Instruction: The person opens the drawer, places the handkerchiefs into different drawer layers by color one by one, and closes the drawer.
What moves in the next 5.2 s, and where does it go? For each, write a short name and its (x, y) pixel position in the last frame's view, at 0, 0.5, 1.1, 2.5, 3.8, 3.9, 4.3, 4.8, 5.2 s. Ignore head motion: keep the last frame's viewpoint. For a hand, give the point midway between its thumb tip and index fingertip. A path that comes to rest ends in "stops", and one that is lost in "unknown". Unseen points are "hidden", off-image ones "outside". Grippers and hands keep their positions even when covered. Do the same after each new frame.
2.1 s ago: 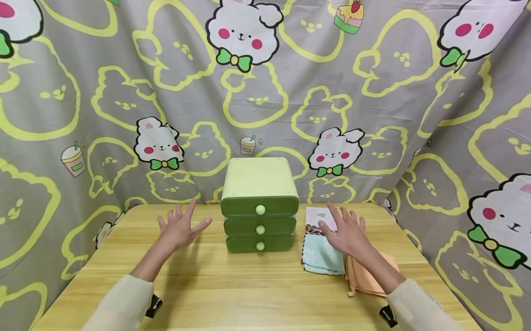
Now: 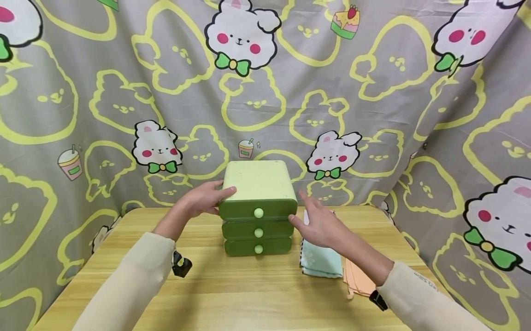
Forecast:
green drawer with round knob: (258, 210) (258, 210) (258, 210) (258, 210) (258, 231) (258, 232) (259, 234) (260, 238) (260, 239)
right hand: (296, 205) (287, 228) (261, 222) (256, 214) (256, 242) (256, 244) (256, 246) (256, 251) (256, 253)

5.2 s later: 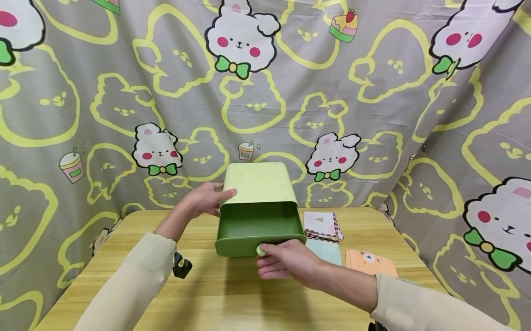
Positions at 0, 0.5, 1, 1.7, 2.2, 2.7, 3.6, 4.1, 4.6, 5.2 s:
right hand: (257, 254) (257, 257) (258, 259) (284, 249) (318, 213) (349, 211) (386, 241) (389, 254) (387, 260) (391, 267)

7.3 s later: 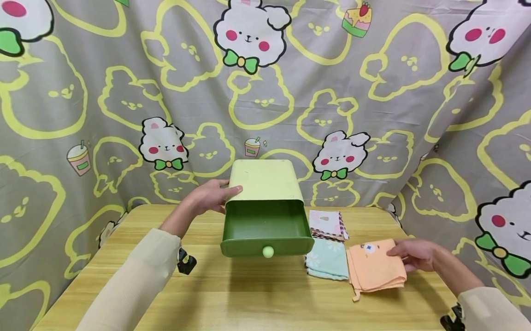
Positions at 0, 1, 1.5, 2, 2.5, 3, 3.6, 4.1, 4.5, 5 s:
orange bear handkerchief: (376, 266) (368, 240) (356, 220) (341, 202) (332, 190) (308, 194) (277, 206) (270, 217) (272, 225) (272, 226)
right hand: (389, 256) (378, 227) (365, 205) (351, 184) (343, 167) (317, 172) (285, 183) (282, 197) (282, 209) (283, 219)

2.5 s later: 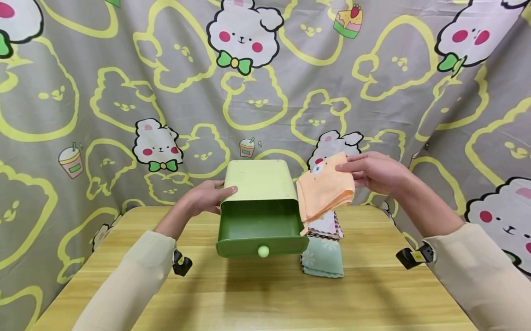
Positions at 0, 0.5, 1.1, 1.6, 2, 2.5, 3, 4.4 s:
orange bear handkerchief: (325, 189) (302, 193) (271, 206) (265, 217) (267, 225) (267, 226) (264, 223) (261, 219)
right hand: (335, 166) (311, 171) (279, 183) (276, 196) (277, 209) (278, 218) (278, 214) (281, 219)

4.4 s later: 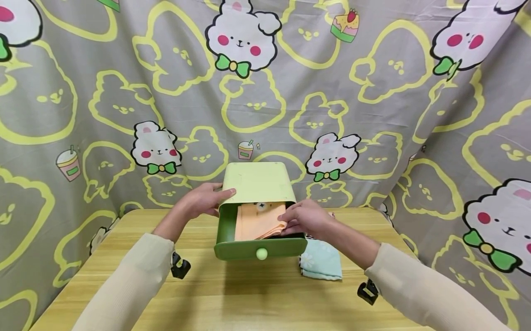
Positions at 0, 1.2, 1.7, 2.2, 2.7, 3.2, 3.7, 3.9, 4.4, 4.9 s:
green drawer with round knob: (261, 246) (261, 246) (261, 246) (261, 246) (261, 246) (261, 246) (260, 242) (260, 239) (260, 229) (258, 217)
right hand: (279, 221) (283, 214) (280, 211) (264, 248) (261, 269) (257, 262) (258, 251) (259, 248) (258, 236) (257, 222)

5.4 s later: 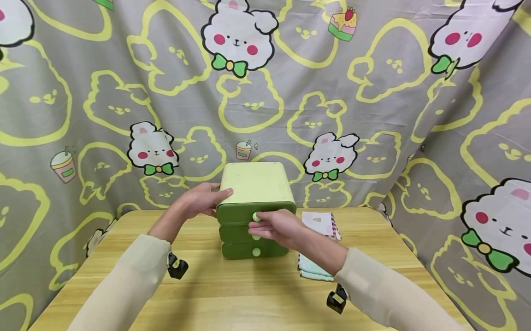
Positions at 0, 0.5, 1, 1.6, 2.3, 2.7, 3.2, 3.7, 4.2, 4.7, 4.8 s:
green drawer with round knob: (245, 234) (245, 234) (245, 234) (245, 234) (254, 232) (254, 233) (256, 240) (255, 247) (256, 256) (257, 268) (257, 269)
right hand: (255, 217) (254, 215) (254, 218) (254, 241) (253, 239) (254, 239) (253, 246) (254, 258) (256, 268) (256, 284) (256, 286)

